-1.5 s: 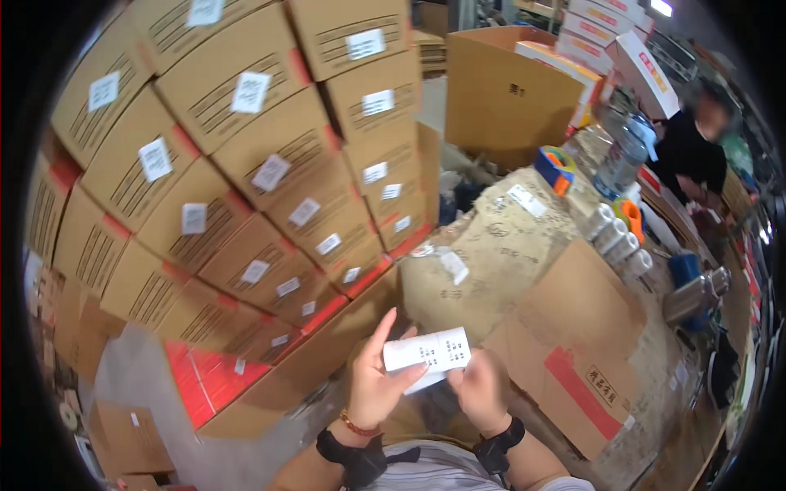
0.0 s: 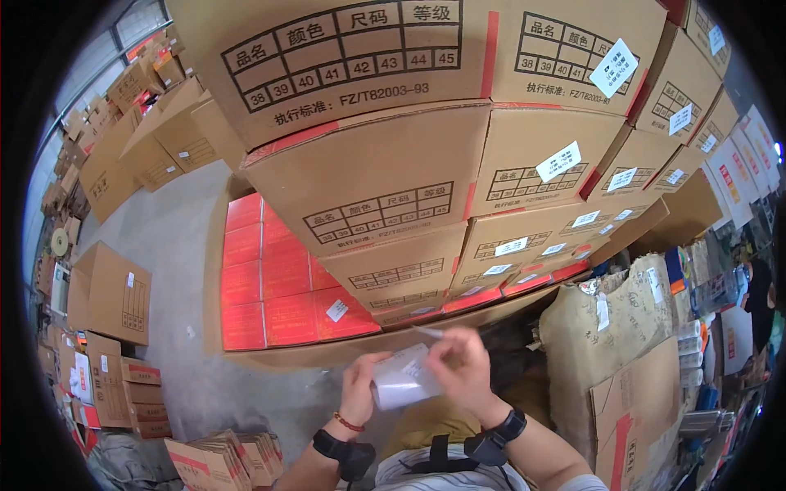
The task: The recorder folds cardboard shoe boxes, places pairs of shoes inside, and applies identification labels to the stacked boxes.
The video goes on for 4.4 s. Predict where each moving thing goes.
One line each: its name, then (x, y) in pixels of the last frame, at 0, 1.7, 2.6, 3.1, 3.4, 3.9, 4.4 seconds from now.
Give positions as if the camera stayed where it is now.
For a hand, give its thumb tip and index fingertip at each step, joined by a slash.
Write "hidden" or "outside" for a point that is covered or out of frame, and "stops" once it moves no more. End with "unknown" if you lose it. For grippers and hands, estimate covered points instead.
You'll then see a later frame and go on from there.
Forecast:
white label roll: (404, 377) (446, 364) (413, 349) (402, 369) (404, 366) (402, 357) (517, 345)
large white label: hidden hidden (437, 329) (410, 200) stops
large white label: hidden hidden hidden (394, 98) (398, 61) stops
large white label: hidden hidden hidden (495, 97) outside hidden hidden
left hand: (387, 369)/(385, 356) (428, 366)/(422, 344) (410, 357)/(404, 335) (395, 382)/(385, 347) (394, 381)/(386, 343) (390, 379)/(368, 338) (489, 362)/(482, 338)
right hand: (426, 355)/(427, 343) (469, 359)/(468, 345) (443, 368)/(435, 360) (448, 126)/(499, 110) outside (434, 245)/(465, 26) (541, 341)/(543, 344)

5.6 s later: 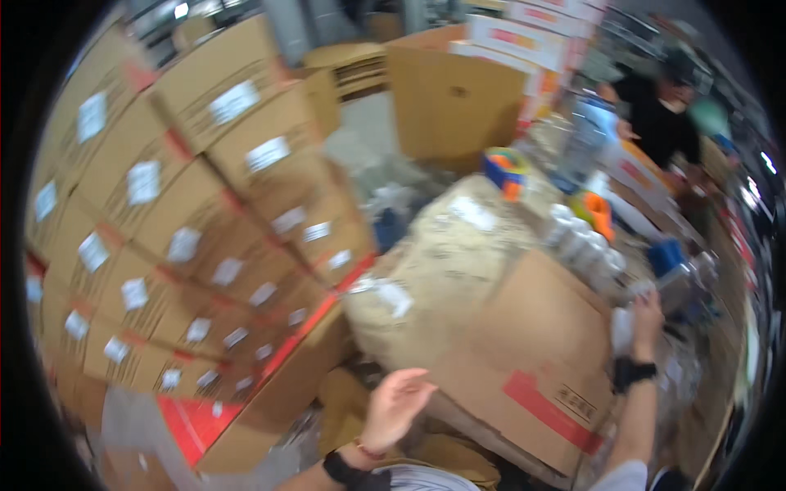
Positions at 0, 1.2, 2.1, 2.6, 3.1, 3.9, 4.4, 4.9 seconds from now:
white label roll: (555, 227) (555, 227) (309, 404) (259, 435) (232, 448) (270, 418) (307, 356) (268, 339)
left hand: (422, 394)/(419, 372) (376, 382)/(376, 366) (285, 417)/(282, 395) (239, 451)/(230, 435) (221, 452)/(218, 445) (260, 432)/(235, 400) (299, 367)/(299, 351) (272, 351)/(275, 349)
right hand: (637, 296)/(642, 290) (457, 208)/(465, 180) (317, 411)/(309, 403) (241, 446)/(232, 435) (216, 455)/(202, 449) (256, 420)/(245, 377) (317, 358)/(333, 303) (305, 330)/(270, 298)

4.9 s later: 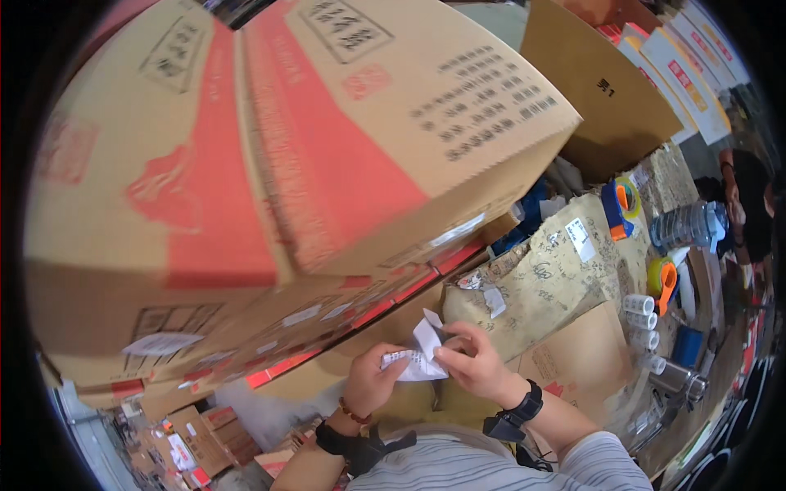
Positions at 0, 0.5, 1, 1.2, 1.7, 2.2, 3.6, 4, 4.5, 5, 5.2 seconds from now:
white label roll: (411, 365) (326, 424) (245, 427) (251, 423) (257, 419) (246, 401) (255, 402) stops
small white label: hidden hidden hidden hidden (243, 342) (249, 329) stops
small white label: hidden hidden hidden hidden hidden (267, 320) hidden (265, 306) (256, 305) (248, 304) (248, 304)
left hand: (403, 361)/(403, 354) (344, 420)/(344, 410) (253, 428)/(253, 421) (256, 428)/(259, 423) (258, 426)/(256, 420) (248, 409)/(247, 401) (256, 411)/(254, 402) (257, 411)/(256, 402) (259, 411)/(258, 403) (252, 407)/(252, 400) (249, 409)/(249, 402)
right hand: (444, 361)/(430, 351) (343, 444)/(327, 422) (239, 423)/(218, 418) (243, 416)/(225, 407) (280, 343)/(262, 329) (286, 338)/(271, 323) (281, 330)/(276, 312) (282, 320)/(270, 303) (282, 314)/(270, 293) (254, 277)/(254, 268) (255, 262)/(258, 250)

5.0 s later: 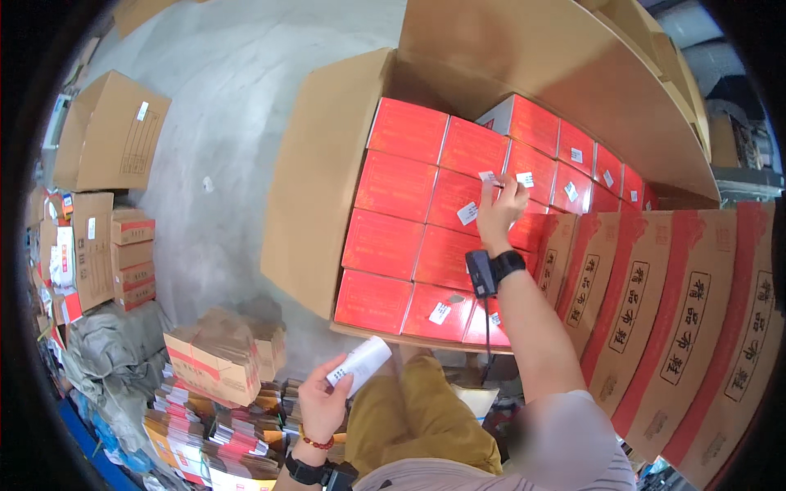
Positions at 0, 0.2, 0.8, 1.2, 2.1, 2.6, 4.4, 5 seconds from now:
white label roll: (359, 366) (350, 365) (331, 356) (320, 348) (318, 353) (305, 349) (318, 329) (307, 337)
small white label: (489, 178) (477, 158) stops
small white label: hidden hidden (363, 325) (375, 312) stops
small white label: hidden hidden hidden hidden hidden (301, 338) (381, 243) (381, 243)
left hand: (350, 378)/(343, 356) (338, 377)/(334, 358) (328, 371)/(318, 353) (322, 369)/(298, 333) (310, 355)/(307, 343) (313, 351)/(309, 344) (319, 345)/(291, 310) (317, 345)/(306, 330)
right hand: (482, 182)/(497, 176) (485, 160)/(504, 156) (363, 330)/(369, 319) (336, 348)/(332, 320) (339, 349)/(339, 332) (336, 357)/(316, 339) (379, 190)/(387, 171) (334, 328)/(330, 318)

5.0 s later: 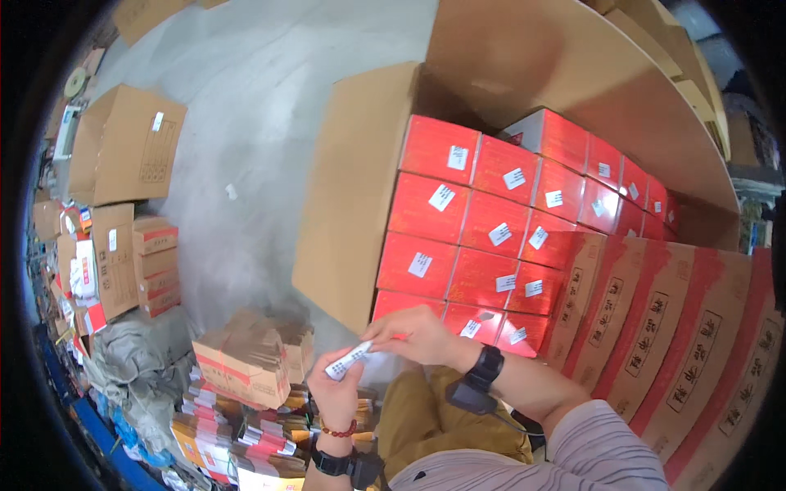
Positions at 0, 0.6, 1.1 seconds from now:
white label roll: (349, 360) (345, 342) (361, 348)
left hand: (357, 365)/(346, 351) (342, 349)/(332, 337) (342, 358)/(338, 343)
right hand: (375, 353)/(371, 343) (373, 334)/(381, 326) (556, 148)/(574, 151)

